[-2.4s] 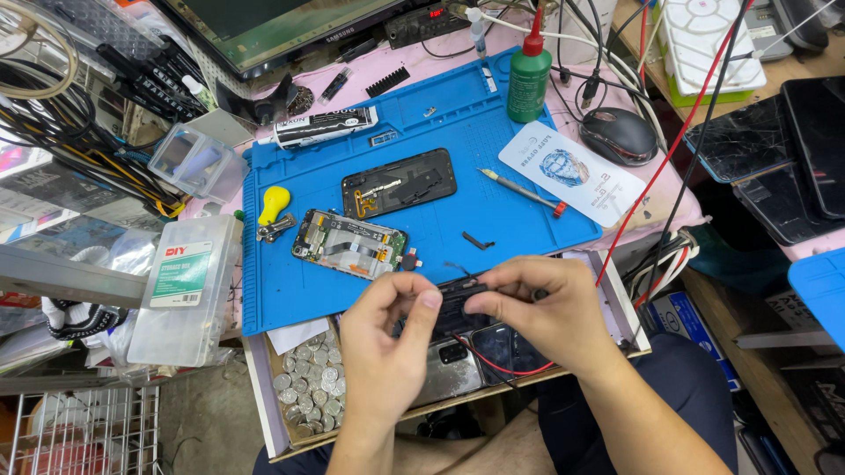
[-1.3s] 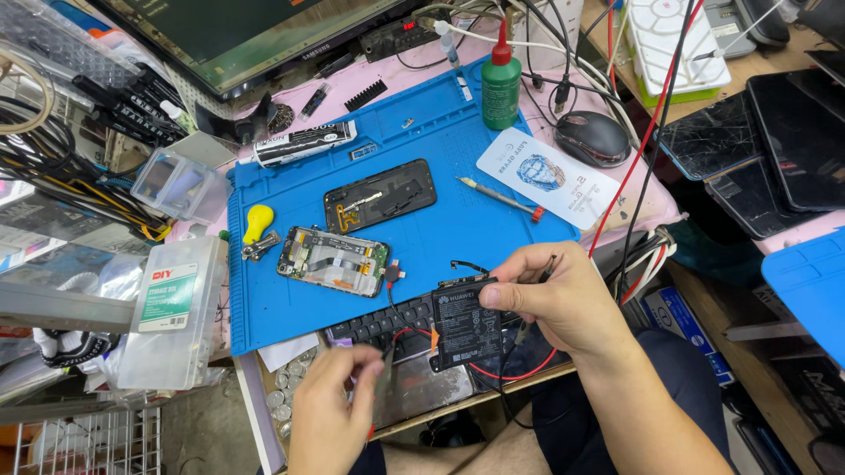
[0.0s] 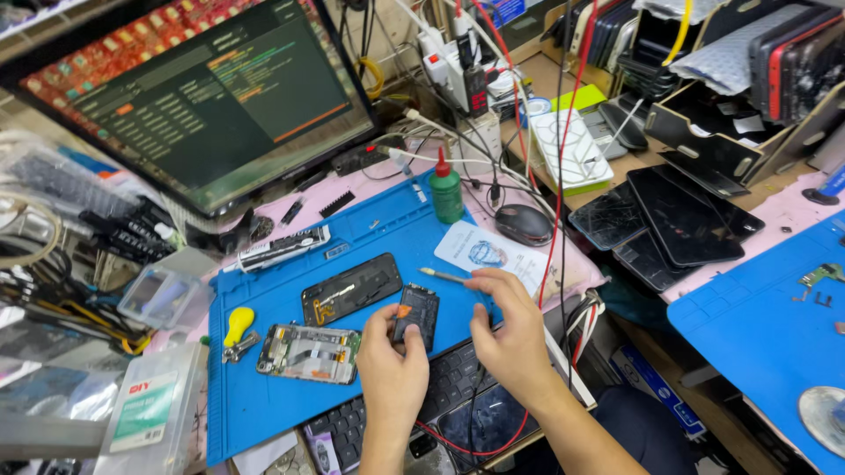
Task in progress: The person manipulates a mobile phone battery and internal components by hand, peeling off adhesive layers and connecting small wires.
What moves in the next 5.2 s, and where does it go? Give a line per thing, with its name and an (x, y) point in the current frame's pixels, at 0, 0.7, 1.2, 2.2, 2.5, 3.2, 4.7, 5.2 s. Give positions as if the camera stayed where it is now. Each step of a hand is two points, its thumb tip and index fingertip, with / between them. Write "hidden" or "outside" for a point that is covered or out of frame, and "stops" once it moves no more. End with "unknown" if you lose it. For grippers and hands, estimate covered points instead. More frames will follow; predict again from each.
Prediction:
multimeter probe with black lead: (483, 363) (501, 326) (508, 317) (503, 320) (500, 326) (477, 364) (523, 428) (523, 428)
left hand: (412, 328)/(397, 311) (462, 94)/(450, 97) (433, 86)/(424, 70) (467, 88)/(495, 61) (475, 97)/(497, 66) outside outside outside
right hand: (481, 309)/(473, 284) (508, 268)/(501, 250) (509, 265)/(503, 248) (503, 268)/(498, 255) (508, 266)/(502, 255) (523, 307)/(513, 300) outside/(649, 466) (612, 402)/(597, 369)

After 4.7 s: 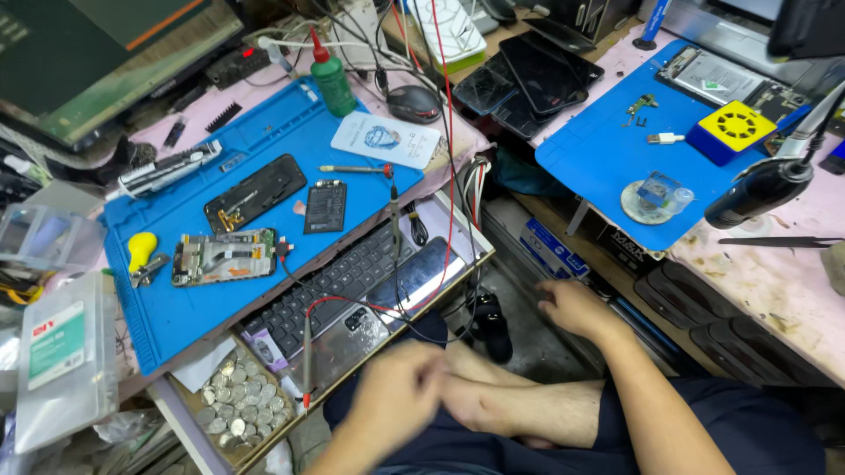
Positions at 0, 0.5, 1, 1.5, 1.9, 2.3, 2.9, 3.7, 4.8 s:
black phone battery: (326, 207) (326, 207) (326, 207) (326, 207) (326, 207) (326, 207) (326, 207) (326, 207) (385, 229)
power lead with green clips and red wire: (475, 211) (475, 211) (541, 253) (526, 288) (524, 282) (545, 272) (564, 257) (410, 264) (526, 242)
left hand: (439, 367)/(442, 359) (388, 359)/(380, 359) (383, 360)/(374, 359) (414, 334)/(401, 337) (453, 316)/(443, 314) (465, 218)/(467, 204) (530, 272)/(519, 277) (343, 200)/(333, 205) (382, 219)/(371, 195)
right hand: (542, 306)/(540, 285) (508, 245)/(495, 223) (519, 267)/(517, 263) (536, 312)/(535, 314) (533, 305)/(532, 304) (541, 301)/(534, 301) (546, 302)/(534, 301) (443, 260)/(433, 248) (508, 223)/(498, 216)

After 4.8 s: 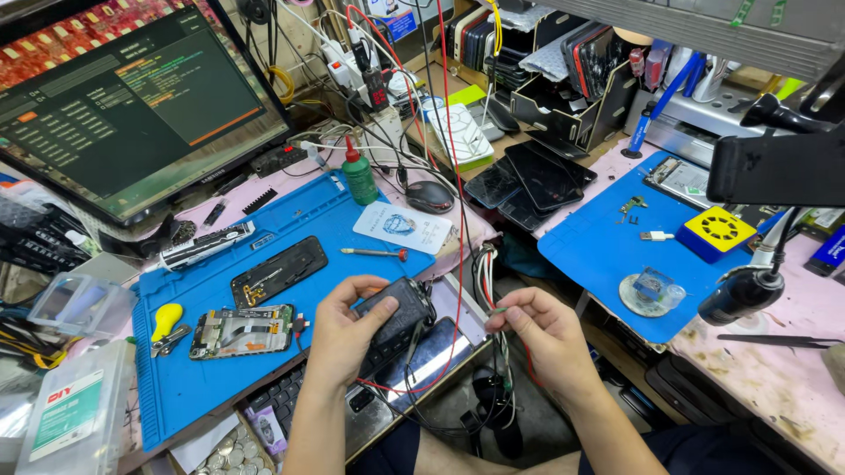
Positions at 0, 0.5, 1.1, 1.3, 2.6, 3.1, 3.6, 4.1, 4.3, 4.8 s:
black phone battery: (396, 311) (427, 308) (448, 309) (449, 314) (467, 312) (460, 307) (429, 287) (436, 291) (439, 303) (433, 301)
power lead with green clips and red wire: (500, 336) (509, 348) (508, 357) (506, 359) (499, 353) (502, 361) (483, 401) (481, 349) (476, 354) (493, 339)
left hand: (395, 303)/(386, 281) (415, 291)/(411, 271) (455, 332)/(426, 259) (457, 337)/(432, 266) (474, 329)/(447, 270) (468, 325)/(441, 266) (439, 299)/(409, 248) (445, 309)/(414, 251) (448, 316)/(420, 261) (442, 311)/(410, 263)
right hand: (509, 314)/(500, 306) (517, 317)/(509, 314) (527, 333)/(515, 315) (520, 342)/(506, 325) (503, 351)/(494, 350) (508, 347)/(498, 328) (495, 411)/(460, 387) (488, 374)/(477, 332) (473, 403)/(462, 373) (504, 317)/(500, 303)

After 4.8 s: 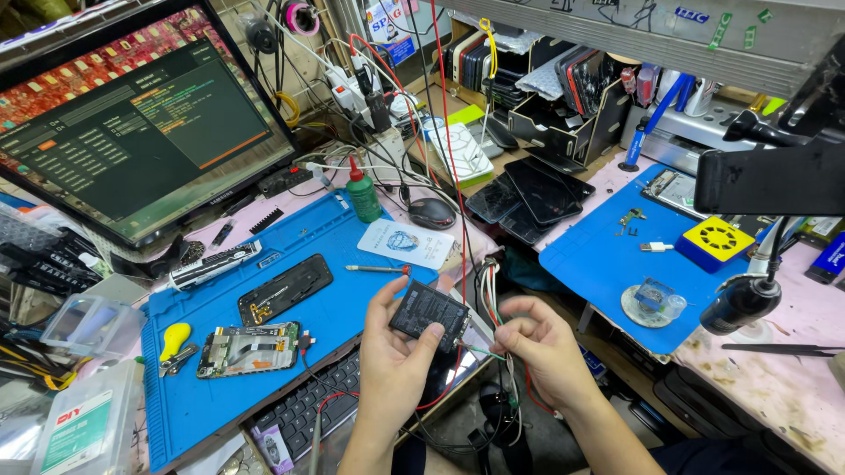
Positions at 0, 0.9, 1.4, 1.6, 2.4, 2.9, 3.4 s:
black phone battery: (429, 315) (452, 315) (458, 321) (460, 322) (484, 324) (651, 359) (686, 364)
power lead with green clips and red wire: (491, 352) (501, 360) (499, 369) (499, 370) (503, 378) (591, 391) (620, 380)
left hand: (438, 326)/(405, 278) (457, 325)/(435, 274) (466, 332)/(446, 280) (467, 333)/(448, 280) (491, 335)/(494, 286) (614, 343)/(630, 312) (655, 307)/(683, 258)
right hand: (501, 329)/(498, 315) (511, 348)/(502, 336) (508, 351)/(501, 349) (506, 353)/(500, 350) (519, 343)/(508, 319) (661, 385)/(658, 384) (693, 391)/(685, 385)

